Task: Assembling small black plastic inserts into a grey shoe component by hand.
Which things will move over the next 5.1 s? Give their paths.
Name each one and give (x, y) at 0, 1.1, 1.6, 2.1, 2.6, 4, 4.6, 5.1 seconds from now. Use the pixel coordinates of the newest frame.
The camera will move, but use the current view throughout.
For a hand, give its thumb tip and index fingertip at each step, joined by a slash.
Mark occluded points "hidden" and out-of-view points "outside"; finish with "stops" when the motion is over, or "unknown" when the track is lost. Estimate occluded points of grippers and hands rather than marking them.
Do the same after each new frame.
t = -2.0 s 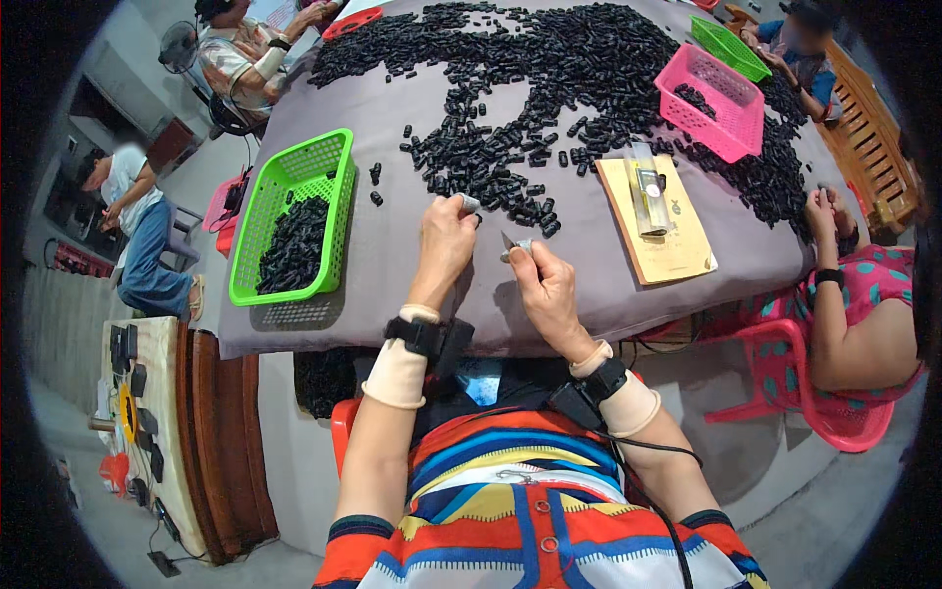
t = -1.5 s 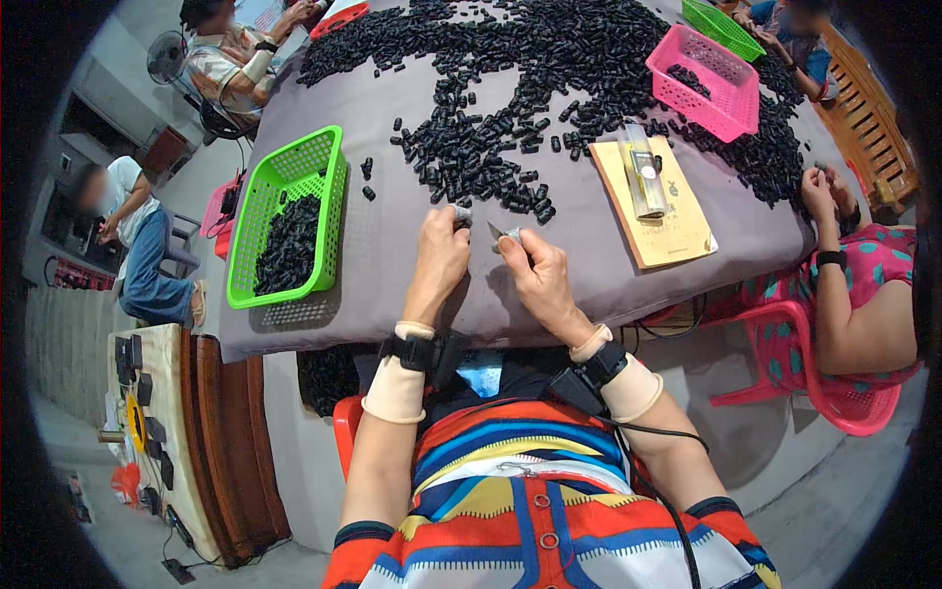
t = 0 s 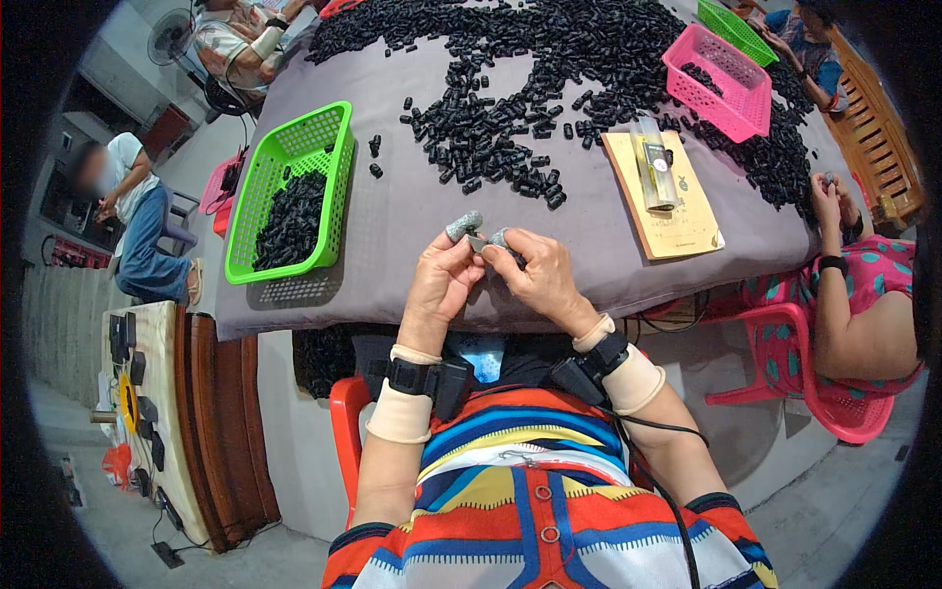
small trimming knife: (480, 244) (477, 245) (495, 233) (495, 232) (477, 252) (474, 250) (472, 250) (477, 242)

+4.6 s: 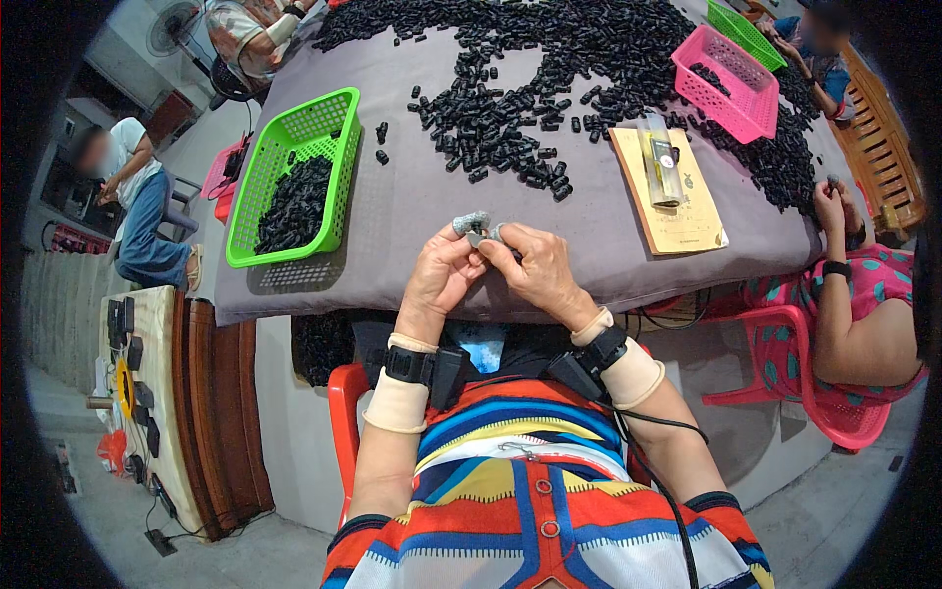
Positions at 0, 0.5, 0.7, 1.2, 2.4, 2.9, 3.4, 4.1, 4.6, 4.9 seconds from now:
small trimming knife: (477, 239) (481, 231) (478, 234) (494, 220) (503, 212) (487, 231) (478, 236) stops
small black plastic part: hidden hidden hidden hidden (495, 227) (476, 223) stops
left hand: (469, 236)/(476, 219) (474, 235)/(479, 220) (471, 231)/(477, 216) (316, 168)/(303, 155) (502, 231)/(507, 224) (470, 226)/(479, 212) stops
right hand: (487, 244)/(504, 251) (486, 237)/(502, 244) (488, 237)/(505, 245) (500, 225)/(521, 239) (511, 214)/(519, 234) (494, 236)/(510, 244) (488, 241)/(505, 247) (483, 241)/(501, 247) stops

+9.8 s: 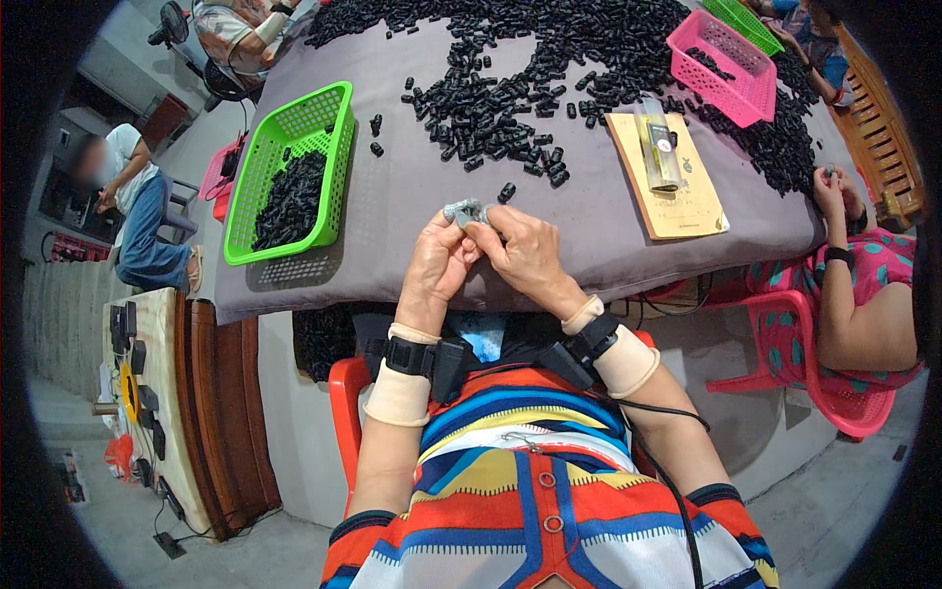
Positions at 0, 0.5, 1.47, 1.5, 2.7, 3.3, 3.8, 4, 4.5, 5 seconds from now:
small trimming knife: (464, 221) (464, 223) (467, 229) (467, 229) (500, 212) (506, 206) (502, 209) (503, 208) (485, 211) (494, 216)
small black plastic part: (468, 212) (469, 213) (468, 216) (468, 216) (490, 222) (490, 220) (481, 223) stops
left hand: (465, 219)/(470, 204) (463, 220)/(468, 205) (461, 221)/(468, 205) (461, 220)/(468, 205) (486, 229)/(481, 218) (482, 224)/(483, 217) (467, 214)/(476, 221) (474, 223)/(476, 219) stops
right hand: (471, 227)/(493, 232) (473, 228)/(495, 235) (476, 233)/(497, 239) (476, 234)/(498, 239) (496, 222)/(513, 224) (495, 218)/(513, 222) (494, 225)/(510, 228) (493, 223)/(510, 224) stops

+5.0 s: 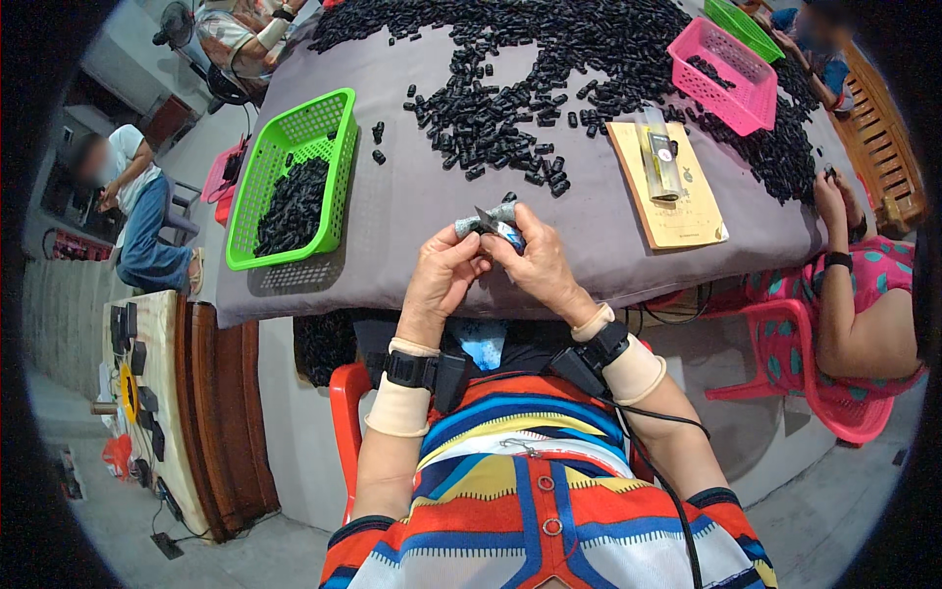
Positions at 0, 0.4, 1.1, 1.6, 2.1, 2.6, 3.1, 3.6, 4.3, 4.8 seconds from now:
small trimming knife: (495, 225) (491, 217) (471, 239) (467, 239) stops
small black plastic part: (481, 231) (471, 231) (465, 225) stops
right hand: (490, 235)/(505, 230) (499, 227)/(511, 233) (484, 243)/(499, 248) (481, 244)/(496, 248) (477, 244)/(494, 249) stops

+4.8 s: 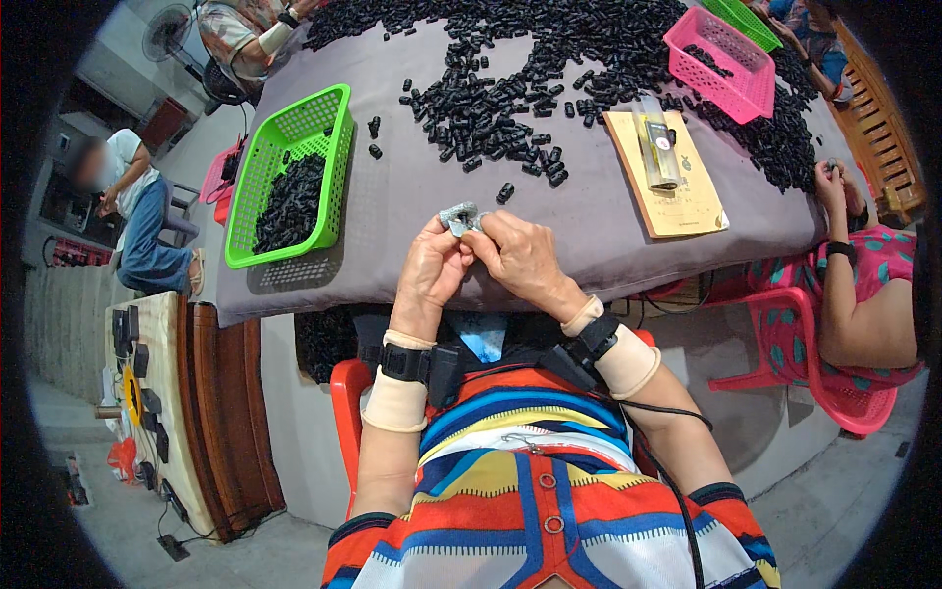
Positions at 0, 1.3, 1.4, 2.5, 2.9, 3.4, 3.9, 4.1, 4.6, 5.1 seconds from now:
small trimming knife: (459, 228) (462, 229) (462, 229) (462, 230) (460, 229) (477, 216) (486, 206) (486, 205) (482, 210) (466, 236)
right hand: (470, 235)/(487, 238) (473, 235)/(491, 239) (473, 236)/(492, 240) (472, 237)/(491, 242) (469, 236)/(487, 240) (482, 220)/(497, 228) (494, 213)/(509, 226) (494, 211)/(510, 225) (491, 218)/(508, 231) (479, 239)/(496, 243)

